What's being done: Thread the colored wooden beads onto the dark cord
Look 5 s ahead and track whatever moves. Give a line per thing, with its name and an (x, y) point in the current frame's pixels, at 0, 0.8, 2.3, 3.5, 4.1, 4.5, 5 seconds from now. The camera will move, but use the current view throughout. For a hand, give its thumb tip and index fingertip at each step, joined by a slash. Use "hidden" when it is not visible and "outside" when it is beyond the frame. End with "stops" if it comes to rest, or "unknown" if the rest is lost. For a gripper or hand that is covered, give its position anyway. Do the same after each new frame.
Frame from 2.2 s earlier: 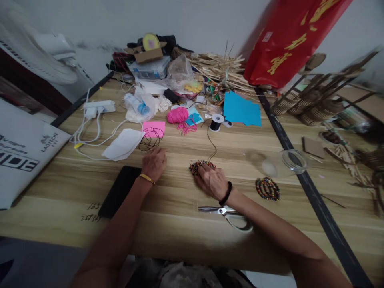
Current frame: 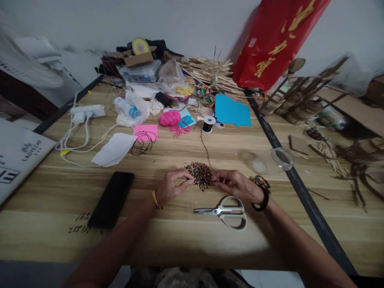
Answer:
dark cord: (208, 158) (228, 161) (196, 165) (204, 184) (206, 188) (203, 188) (202, 189)
white spool of dark cord: (208, 124) (208, 124) (208, 124) (214, 139) (219, 142) (214, 133) (212, 130)
left hand: (194, 182)/(194, 183) (176, 170)/(172, 173) (193, 174)/(194, 181) (205, 223)/(200, 234) (200, 240)/(193, 248) (198, 241)/(190, 250) (196, 244)/(189, 252)
right hand: (216, 184)/(212, 183) (231, 175)/(229, 175) (191, 205)/(179, 200) (212, 141)/(216, 126) (216, 137)/(223, 133) (218, 134)/(208, 129) (215, 132)/(210, 122)

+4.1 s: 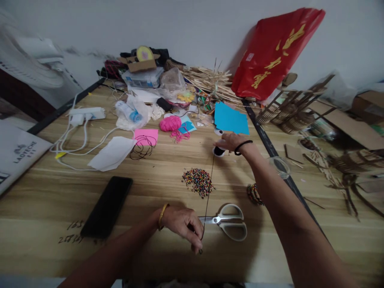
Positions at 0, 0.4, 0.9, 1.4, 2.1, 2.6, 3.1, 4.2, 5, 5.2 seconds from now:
dark cord: (209, 196) (205, 196) (204, 197) (204, 198) (219, 182) (217, 190) (198, 194) (172, 171) (206, 157) (215, 170)
white spool of dark cord: (219, 149) (214, 140) (212, 137) stops
left hand: (203, 251)/(194, 260) (201, 252)/(191, 262) (199, 256)/(190, 264) (204, 248)/(193, 257) (205, 235)/(210, 240) (203, 207)/(213, 210) (195, 187)/(195, 190) (165, 159)/(165, 160) (167, 159)/(166, 159) (169, 159)/(176, 153)
right hand: (216, 144)/(223, 140) (218, 141)/(208, 136) (215, 139)/(210, 129) (210, 166)/(204, 161) (228, 188)/(221, 190) (230, 223)/(218, 210) (211, 241)/(205, 237) (169, 281)/(152, 249) (296, 162)/(292, 158) (315, 163)/(316, 152)

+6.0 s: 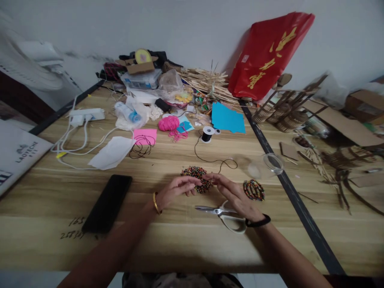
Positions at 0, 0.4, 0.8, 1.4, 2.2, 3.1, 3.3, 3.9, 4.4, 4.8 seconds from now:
white-handled scissors: (223, 213) (223, 213) (223, 213) (217, 224) (199, 233) stops
left hand: (196, 186)/(201, 184) (203, 194)/(204, 194) (201, 194)/(197, 195) (197, 192)/(195, 193) (195, 196)/(194, 198) stops
right hand: (217, 186)/(206, 177) (214, 198)/(202, 180) (225, 205)/(216, 194) (224, 222)/(208, 214) (198, 200)/(196, 196) (207, 199)/(207, 192) (210, 189)/(210, 187) (200, 198)/(196, 196) stops

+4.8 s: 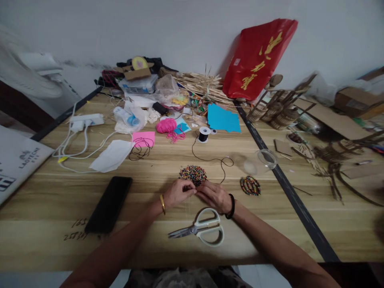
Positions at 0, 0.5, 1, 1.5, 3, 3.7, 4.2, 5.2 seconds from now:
left hand: (195, 192)/(195, 194) (196, 190)/(194, 193) (194, 188)/(193, 190) (195, 189)/(197, 190) stops
right hand: (198, 194)/(195, 193) (200, 192)/(197, 191) (206, 184)/(204, 185) (210, 178)/(210, 179) (204, 188)/(204, 190) (203, 190)/(202, 191) stops

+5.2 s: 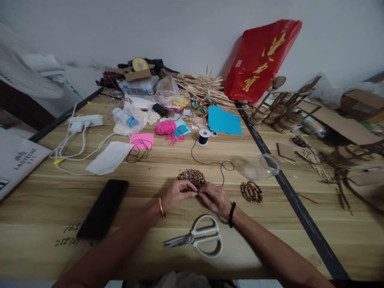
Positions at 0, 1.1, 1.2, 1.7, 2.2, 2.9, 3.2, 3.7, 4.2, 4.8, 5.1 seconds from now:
left hand: (199, 196)/(196, 193) (199, 197)/(196, 192) (199, 198)/(196, 193) (198, 196)/(194, 193) (199, 197)/(195, 194) (203, 201)/(198, 202) (202, 201)/(196, 202) (200, 197)/(196, 199) (198, 194)/(197, 196) stops
right hand: (200, 195)/(198, 195) (200, 196)/(198, 198) (200, 197)/(198, 197) (199, 196)/(197, 196) (199, 199)/(197, 197) (197, 209)/(203, 204) (200, 204)/(200, 204) (199, 201)/(198, 201) (201, 197)/(199, 197) (204, 187)/(203, 191) (204, 187)/(203, 190)

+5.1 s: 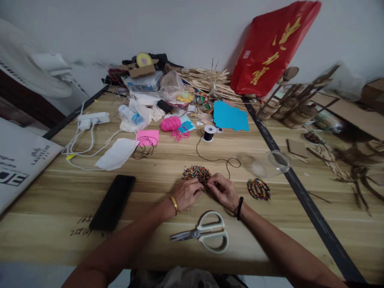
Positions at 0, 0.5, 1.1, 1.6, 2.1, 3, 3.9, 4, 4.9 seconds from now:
right hand: (209, 184)/(209, 187) (208, 184)/(208, 187) (207, 189)/(205, 191) stops

